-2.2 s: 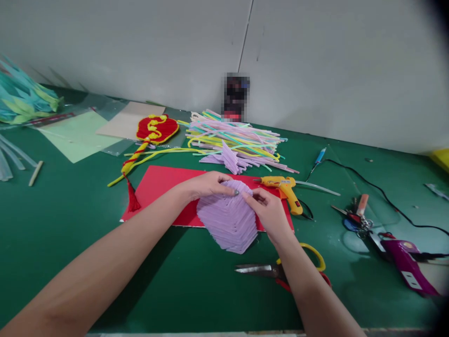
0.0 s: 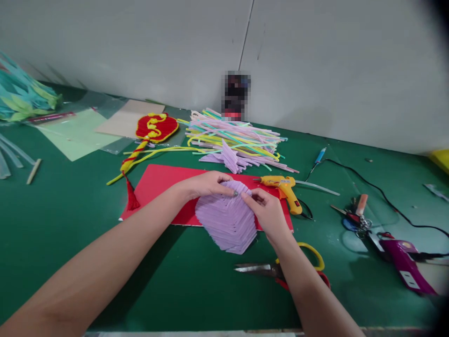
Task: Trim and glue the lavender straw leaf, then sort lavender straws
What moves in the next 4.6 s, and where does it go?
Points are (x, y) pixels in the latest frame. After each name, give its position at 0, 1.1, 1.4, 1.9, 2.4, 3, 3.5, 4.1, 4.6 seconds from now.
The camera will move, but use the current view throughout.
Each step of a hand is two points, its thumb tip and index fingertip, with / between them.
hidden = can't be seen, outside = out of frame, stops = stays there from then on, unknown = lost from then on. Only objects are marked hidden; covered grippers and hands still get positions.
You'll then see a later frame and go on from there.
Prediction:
lavender woven leaf: (227, 217) (228, 223) (227, 223) (228, 221) (229, 219) (232, 210) (240, 207) (233, 213) (230, 153)
left hand: (238, 195)/(235, 192) (240, 196)/(239, 195) (239, 196)/(238, 193) (240, 194)/(240, 190) (236, 191)/(237, 189) (238, 171)/(242, 169) (234, 186)/(238, 182) (241, 189)/(241, 187) (212, 141)/(212, 141)
right hand: (242, 195)/(244, 199) (247, 193)/(245, 191) (247, 193)/(245, 192) (245, 196)/(243, 194) (247, 195)/(246, 194) (247, 194)/(245, 189) (259, 187)/(253, 182) (255, 187)/(248, 186) (279, 178)/(250, 182)

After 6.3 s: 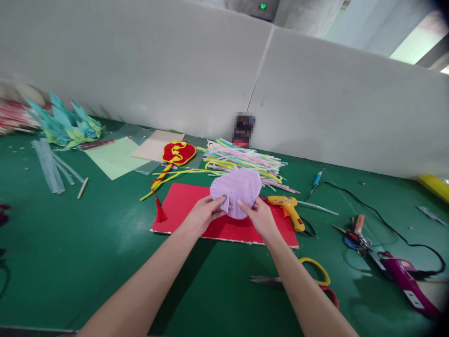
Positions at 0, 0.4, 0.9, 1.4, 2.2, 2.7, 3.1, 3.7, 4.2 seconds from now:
lavender woven leaf: (236, 192) (232, 194) (233, 195) (234, 195) (238, 196) (243, 211) (241, 211) stops
yellow hot glue gun: (288, 207) (286, 203) (295, 197) (277, 193) (303, 188) (280, 192) (263, 200) (248, 220) (264, 206)
left hand: (227, 197)/(227, 198) (226, 200)/(227, 199) (226, 201)/(228, 200) (228, 201)/(230, 198) (229, 194)/(229, 192) (234, 206)/(232, 204) (233, 207)/(231, 205) (237, 208)/(232, 208) (234, 207)/(232, 207)
right hand: (240, 202)/(241, 198) (287, 204)/(296, 209) (291, 207)/(301, 207) (273, 204)/(281, 197) (293, 197)/(298, 197) (275, 205)/(284, 196) (263, 212)/(268, 205) (252, 232)/(258, 224) (262, 220)/(270, 213)

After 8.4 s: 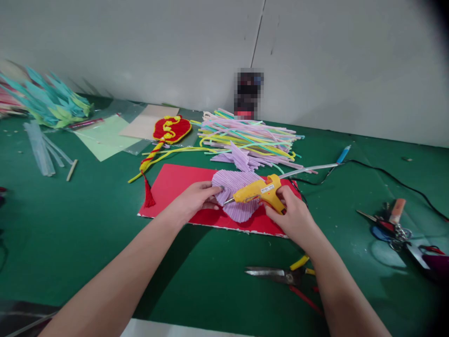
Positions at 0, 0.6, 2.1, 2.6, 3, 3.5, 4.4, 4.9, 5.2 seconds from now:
lavender woven leaf: (237, 192) (237, 192) (239, 196) (239, 196) (239, 196) (241, 194) (244, 190) (256, 189) (258, 189)
yellow hot glue gun: (262, 190) (262, 190) (268, 186) (268, 186) (270, 186) (307, 180) (311, 193) stops
left hand: (226, 188)/(224, 192) (227, 188)/(224, 191) (227, 189)/(225, 191) (228, 189)/(226, 191) (227, 189)/(226, 191) (230, 189)/(229, 189) (230, 183)/(231, 179) (235, 189)/(235, 185) (235, 189)/(236, 187)
right hand: (266, 205)/(274, 199) (268, 205)/(274, 200) (272, 202)/(277, 196) (272, 202)/(277, 196) (272, 200)/(279, 195) (299, 188)/(315, 186) (265, 193)/(262, 188) (255, 206)/(256, 190) (256, 206)/(258, 187)

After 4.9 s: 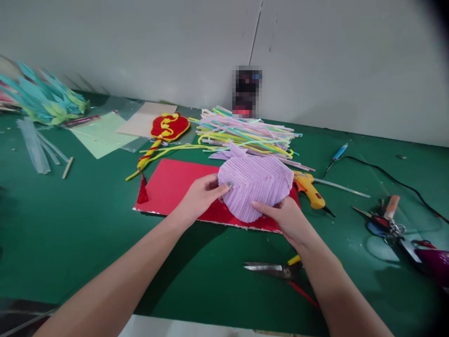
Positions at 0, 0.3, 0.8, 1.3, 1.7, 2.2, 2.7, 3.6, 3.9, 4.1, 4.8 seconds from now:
lavender woven leaf: (254, 185) (255, 186) (257, 185) (256, 187) (257, 187) (261, 184) (271, 177) stops
left hand: (233, 185)/(233, 183) (233, 186)/(233, 184) (234, 186)/(234, 183) (236, 188)/(235, 183) (236, 187)/(235, 183) (236, 186)/(236, 185) (235, 188)/(236, 186) (238, 192)/(235, 189) stops
right hand: (253, 202)/(253, 187) (253, 203)/(256, 184) (253, 203)/(257, 183) (253, 203)/(258, 181) (253, 203)/(259, 178) (255, 201)/(260, 177) (260, 196)/(273, 171) (263, 195)/(277, 168) (263, 195)/(277, 168) (263, 194)/(278, 167) (263, 195)/(273, 170)

